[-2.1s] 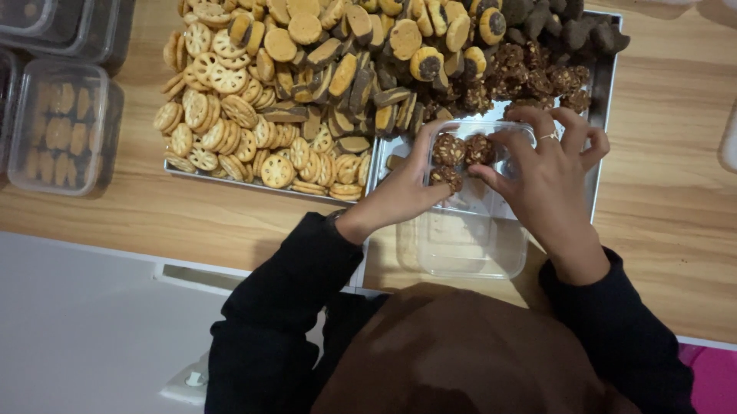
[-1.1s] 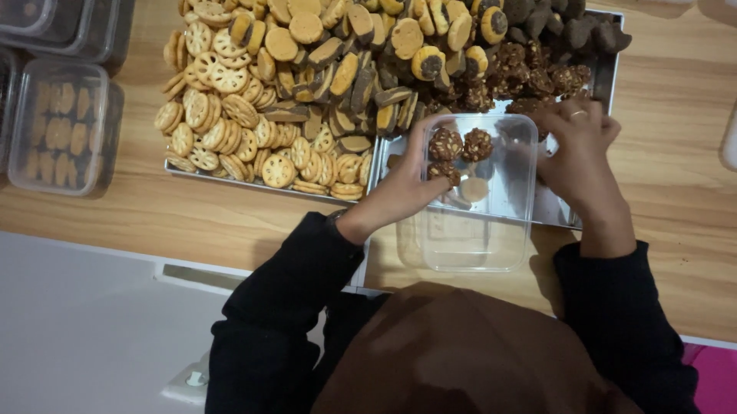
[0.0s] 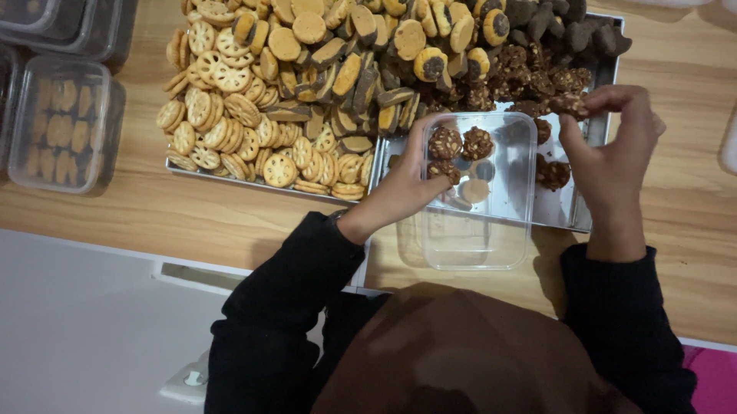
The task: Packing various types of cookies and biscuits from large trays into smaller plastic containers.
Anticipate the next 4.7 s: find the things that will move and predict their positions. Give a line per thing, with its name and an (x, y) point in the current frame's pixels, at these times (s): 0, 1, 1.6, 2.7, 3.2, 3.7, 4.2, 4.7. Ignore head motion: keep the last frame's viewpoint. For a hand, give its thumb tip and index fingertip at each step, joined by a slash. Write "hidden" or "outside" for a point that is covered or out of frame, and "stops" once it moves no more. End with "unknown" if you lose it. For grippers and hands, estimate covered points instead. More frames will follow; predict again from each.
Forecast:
chocolate nut cluster: (568, 106) (474, 173) (472, 173) (478, 174) stops
chocolate nut cluster: (541, 131) (541, 131) (541, 131) (541, 131) (541, 131) (540, 131) (538, 130) (504, 144)
right hand: (570, 119)/(591, 105) (483, 184)/(486, 188) (480, 183)/(483, 189) (535, 142)/(535, 128) (563, 159)/(531, 135) (551, 155)/(523, 120) (531, 142)/(546, 114) (511, 160)/(503, 137)

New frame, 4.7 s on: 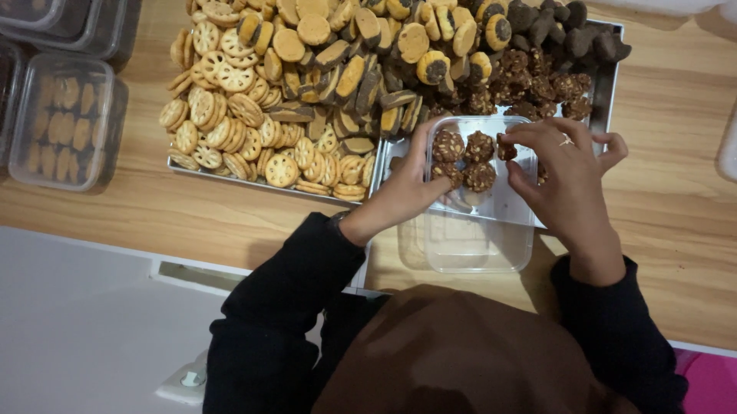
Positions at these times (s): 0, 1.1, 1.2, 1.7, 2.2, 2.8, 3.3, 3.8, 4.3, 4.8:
chocolate nut cluster: (576, 108) (576, 108) (576, 108) (576, 108) (576, 108) (576, 108) (577, 110) (536, 138) (507, 178) (504, 182)
right hand: (512, 163)/(505, 141) (501, 169)/(503, 151) (498, 165)/(502, 147) (498, 164)/(507, 146) (555, 128)/(553, 119) (545, 145)/(552, 127) (535, 145)/(549, 141) (530, 151)/(543, 119) (516, 187)/(505, 159) (520, 190)/(505, 169)

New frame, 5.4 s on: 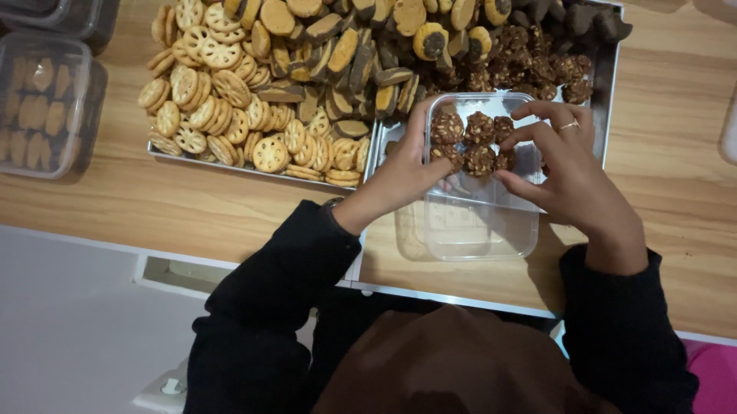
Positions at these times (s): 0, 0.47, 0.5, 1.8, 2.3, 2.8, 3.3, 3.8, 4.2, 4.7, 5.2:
chocolate nut cluster: hidden hidden hidden (512, 147) (452, 192) (444, 194) stops
left hand: (456, 161)/(452, 97) (454, 159)/(449, 95) (456, 159)/(450, 96) (449, 152)/(450, 92) (454, 143)/(448, 87) (453, 135)/(449, 81) (450, 141)/(447, 88) (449, 143)/(447, 90) stops
right hand: (498, 175)/(506, 148) (573, 121)/(574, 109) (578, 119)/(580, 109) (530, 151)/(528, 134) (463, 197)/(464, 178) (452, 202)/(458, 179) (448, 202)/(456, 181) stops

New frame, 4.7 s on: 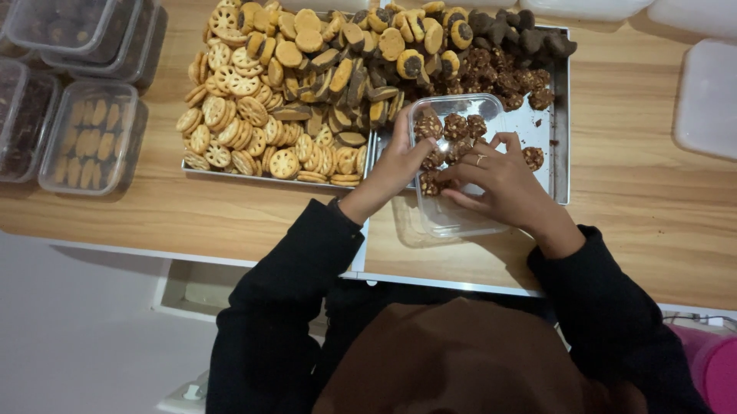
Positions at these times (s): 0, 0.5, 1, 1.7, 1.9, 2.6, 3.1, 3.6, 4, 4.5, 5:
chocolate nut cluster: hidden hidden hidden hidden hidden (514, 106) (461, 183) (465, 185) (465, 184) (459, 179) (458, 178)
right hand: (440, 190)/(440, 178) (441, 190)/(442, 176) (516, 108)/(507, 103) (505, 132)/(504, 107) (503, 132)/(500, 107) (522, 98)/(522, 94) (464, 187)/(467, 173) (461, 182)/(467, 174) (476, 184)/(482, 192) (470, 182)/(470, 188) (469, 180)/(470, 188)

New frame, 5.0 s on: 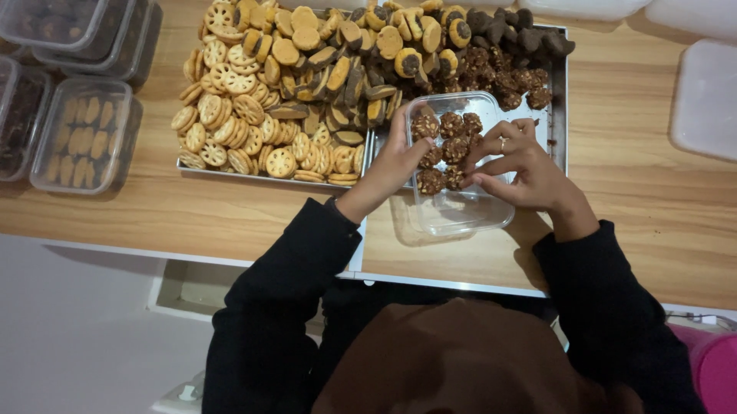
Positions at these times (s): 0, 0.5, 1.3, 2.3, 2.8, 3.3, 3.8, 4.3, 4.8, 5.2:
chocolate nut cluster: hidden (509, 100) (517, 114) (520, 113) (493, 174) (483, 177) stops
right hand: (467, 180)/(469, 188) (533, 103)/(520, 99) (508, 130)/(522, 118) (514, 125)/(517, 103) (498, 193)/(489, 169) (489, 190)/(482, 172) (479, 193)/(481, 162) (505, 174)/(493, 163) (510, 295)/(496, 252) (498, 290)/(467, 246)

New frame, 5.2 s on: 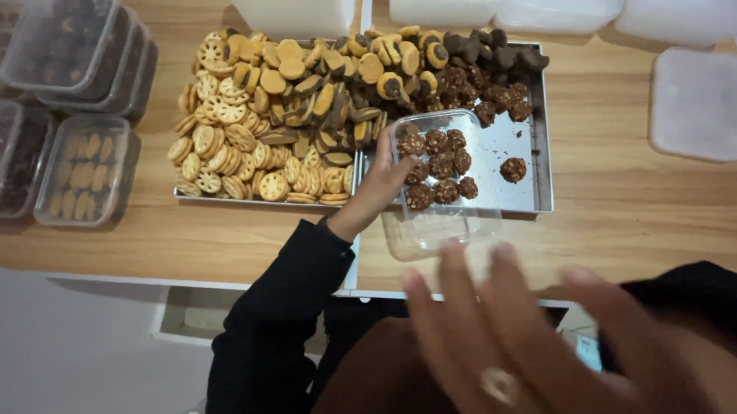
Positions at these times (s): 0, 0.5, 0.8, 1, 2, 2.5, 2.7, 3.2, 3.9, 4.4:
chocolate nut cluster: (512, 169) (512, 169) (512, 169) (512, 169) (513, 168) (515, 148) (513, 128) (433, 210) (419, 224) (420, 225)
right hand: (474, 303)/(442, 262) (435, 328)/(437, 284) (452, 199)/(419, 173) (498, 114)/(468, 112) (513, 176)/(521, 158) (515, 163)/(518, 154) (514, 146)/(512, 125) (439, 224)/(427, 203) (430, 241)/(414, 218) (431, 240)/(413, 217)

